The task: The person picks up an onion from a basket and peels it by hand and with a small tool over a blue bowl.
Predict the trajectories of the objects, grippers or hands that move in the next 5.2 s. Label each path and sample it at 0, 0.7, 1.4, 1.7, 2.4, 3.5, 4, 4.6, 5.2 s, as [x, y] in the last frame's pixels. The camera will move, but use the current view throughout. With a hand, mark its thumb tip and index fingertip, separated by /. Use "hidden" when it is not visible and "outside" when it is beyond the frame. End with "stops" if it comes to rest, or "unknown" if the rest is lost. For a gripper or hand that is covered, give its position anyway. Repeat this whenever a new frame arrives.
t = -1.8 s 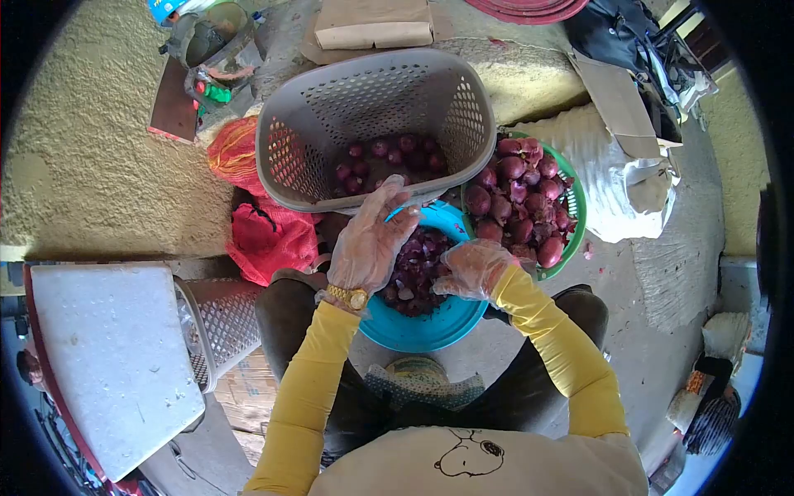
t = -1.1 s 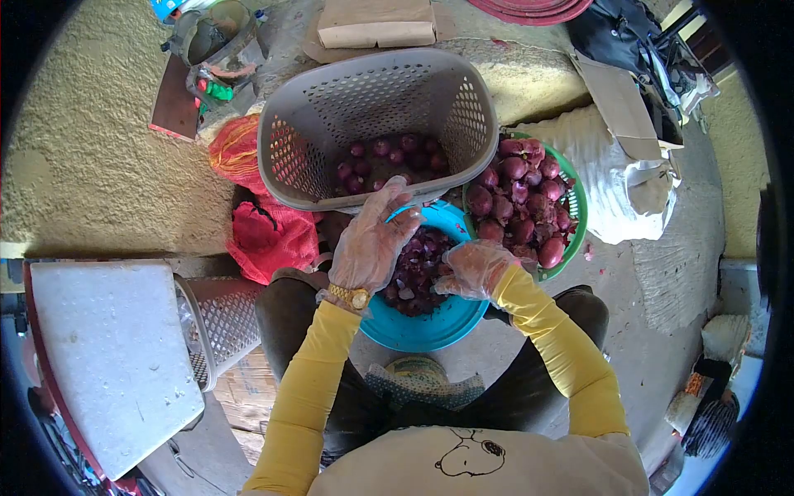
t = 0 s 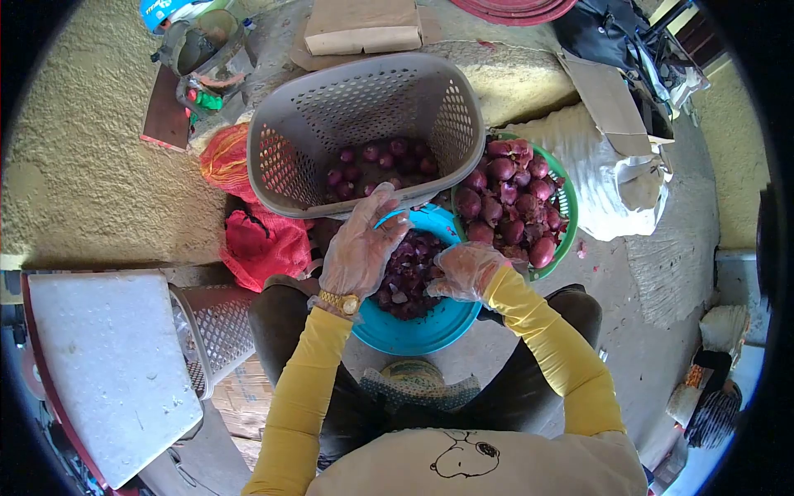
red onion: [541, 188] [541, 188] [541, 188] [541, 188] [541, 188] [544, 190] [543, 189] [466, 229] [420, 234]
red utility knife: hidden hidden hidden hidden hidden hidden hidden [517, 285] [468, 262]
left hand: [369, 201]/[386, 191] [370, 202]/[387, 192] [369, 206]/[385, 191] [366, 206]/[386, 193] [369, 205]/[385, 193] [397, 191]/[405, 165] [389, 183]/[401, 166] [452, 248]/[465, 199] [439, 262]/[440, 221]
right hand: [432, 290]/[449, 274] [435, 291]/[453, 274] [435, 289]/[452, 271] [436, 288]/[451, 271] [436, 287]/[454, 271] [536, 189]/[553, 183] [531, 185]/[553, 188] [491, 214]/[469, 237] [432, 262]/[422, 229]

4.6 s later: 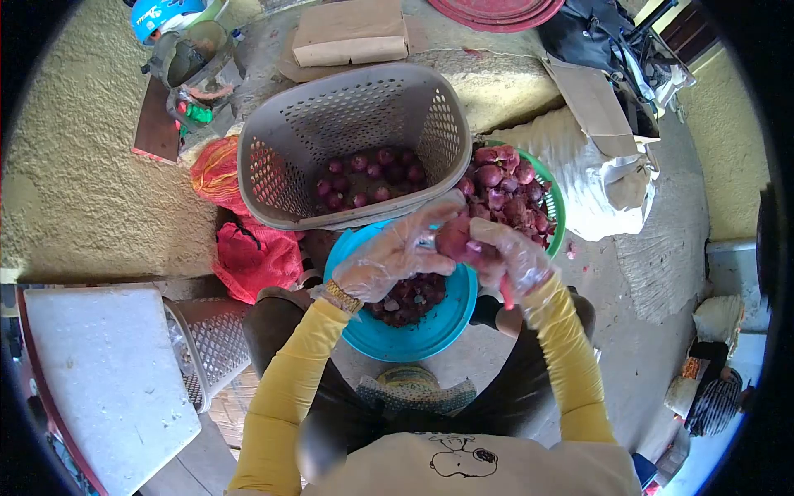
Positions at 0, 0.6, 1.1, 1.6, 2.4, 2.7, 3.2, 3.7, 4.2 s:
red onion: [455, 238] [411, 244] [400, 251] [388, 251] [386, 253] [383, 248] [370, 213] [371, 208] [383, 242]
red utility knife: [506, 289] [459, 269] [449, 264] [447, 258] [449, 278] [448, 281] [448, 285] [447, 253] [452, 293]
left hand: [442, 256]/[454, 208] [430, 270]/[429, 230] [413, 275]/[410, 248] [402, 277]/[395, 243] [399, 280]/[392, 243] [401, 272]/[394, 234] [345, 187]/[378, 187] [379, 206]/[369, 179] [398, 262]/[376, 210]
right hand: [479, 221]/[459, 245] [423, 270]/[413, 238] [416, 249]/[421, 251] [417, 261]/[424, 259] [425, 269]/[435, 257] [429, 275]/[437, 269] [427, 274]/[431, 278] [439, 241]/[428, 236] [458, 307]/[454, 264]

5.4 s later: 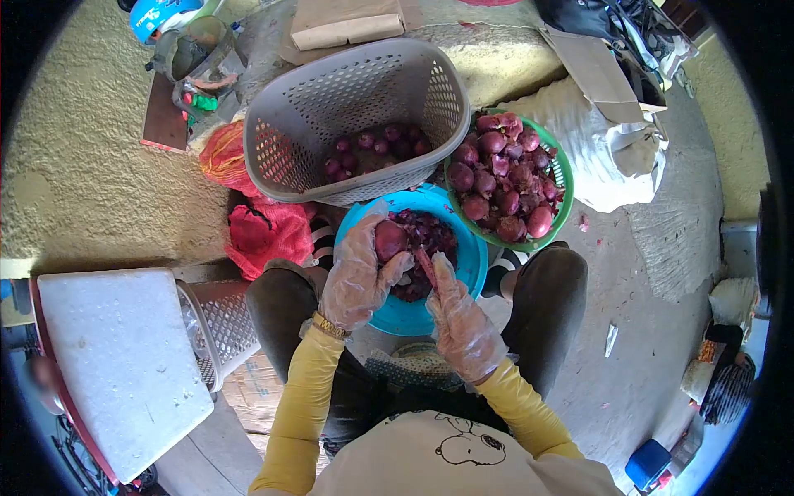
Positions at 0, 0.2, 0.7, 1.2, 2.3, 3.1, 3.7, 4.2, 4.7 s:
red onion: [390, 239] [388, 239] [393, 240] [400, 246] [387, 237] [385, 236] [380, 234] [379, 237] [355, 224]
red utility knife: [429, 272] [423, 268] [421, 263] [424, 265] [424, 271] [412, 263] [414, 265] [414, 262] [438, 259]
left hand: [407, 260]/[380, 214] [404, 258]/[379, 215] [407, 260]/[383, 218] [413, 264]/[391, 220] [404, 253]/[376, 214] [402, 252]/[372, 212] [397, 242]/[376, 226] [393, 237]/[381, 223] [331, 213]/[356, 209]
right hand: [433, 308]/[443, 256] [427, 309]/[436, 257] [425, 309]/[429, 258] [427, 308]/[438, 256] [422, 304]/[438, 258] [414, 302]/[429, 249] [420, 306]/[430, 256] [420, 302]/[432, 249] [442, 256]/[423, 255]

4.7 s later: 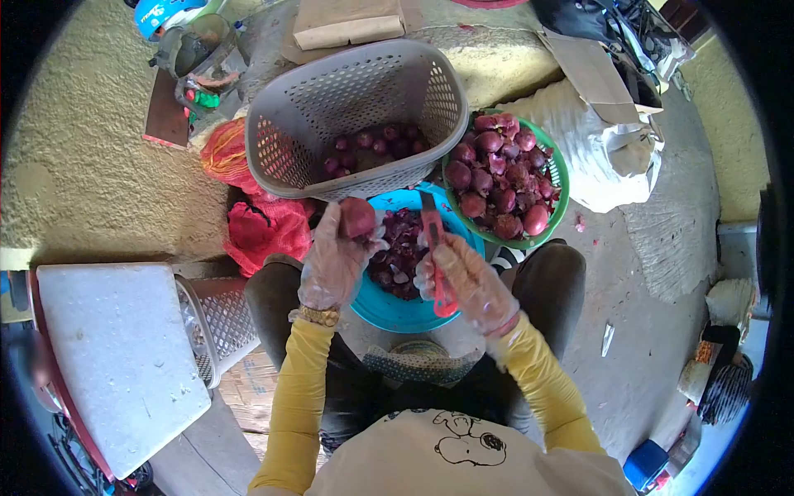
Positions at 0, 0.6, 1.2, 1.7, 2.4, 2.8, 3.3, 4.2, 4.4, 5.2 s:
red onion: [356, 217] [366, 160] [368, 149] [371, 159] [396, 165] stops
red utility knife: [437, 250] [437, 161] [438, 157] [423, 147] [428, 155] [429, 154] [429, 154] [423, 162] stops
left hand: [332, 206]/[357, 203] [347, 134]/[371, 140] [342, 129]/[364, 128] [346, 132]/[374, 135] [377, 139]/[412, 144] [379, 136]/[410, 140] [384, 149]/[403, 144] [375, 140]/[403, 144] [385, 143]/[407, 147] [381, 144]/[401, 140]
right hand: [441, 248]/[423, 247] [434, 134]/[414, 150] [433, 137]/[418, 143] [415, 147]/[407, 147] [413, 185]/[440, 157] [410, 185]/[441, 157] [405, 184]/[443, 156] [406, 190]/[432, 163] [405, 193]/[434, 163] [399, 191]/[423, 166]

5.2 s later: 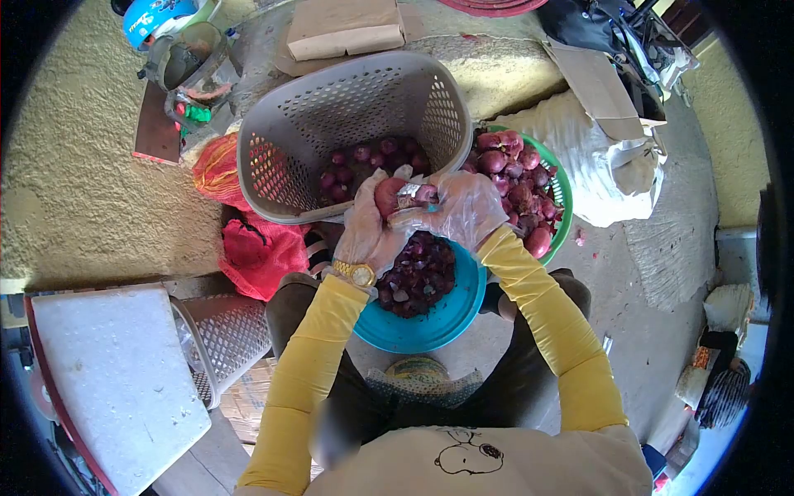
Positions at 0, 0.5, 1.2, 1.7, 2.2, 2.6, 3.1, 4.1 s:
left hand: [380, 173]/[403, 169] [391, 165]/[416, 166] [385, 158]/[403, 158] [353, 167]/[373, 166] [382, 164]/[406, 173] [372, 165]/[394, 165] [372, 166]/[392, 166] [371, 156]/[396, 158]
right hand: [399, 225]/[425, 196] [405, 226]/[419, 188] [401, 219]/[430, 201] [380, 219]/[402, 206] [396, 224]/[424, 199] [397, 208]/[410, 191] [385, 225]/[413, 195] [393, 219]/[425, 209]

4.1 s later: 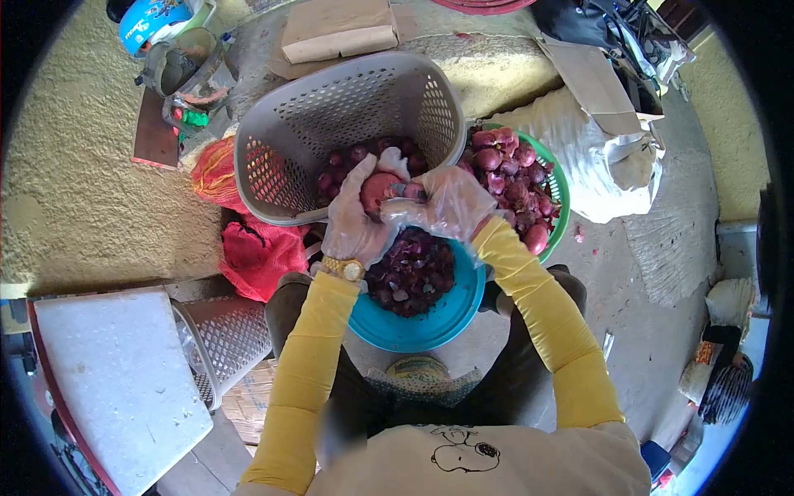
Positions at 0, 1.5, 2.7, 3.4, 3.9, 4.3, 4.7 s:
red onion: [381, 195] [377, 197] [363, 194] [362, 196] [381, 195] stops
red utility knife: [412, 191] [411, 191] [395, 197] [394, 195] [410, 190] stops
left hand: [363, 157]/[388, 158] [358, 153]/[381, 164] [325, 169]/[352, 163] [335, 171]/[359, 172] [364, 163]/[383, 161] [362, 159]/[379, 157] [360, 158]/[376, 158]
right hand: [386, 218]/[419, 208] [385, 216]/[413, 205] [370, 210]/[388, 218] [370, 211]/[387, 209] [381, 225]/[427, 198] [383, 223]/[427, 190] [381, 221]/[428, 192]

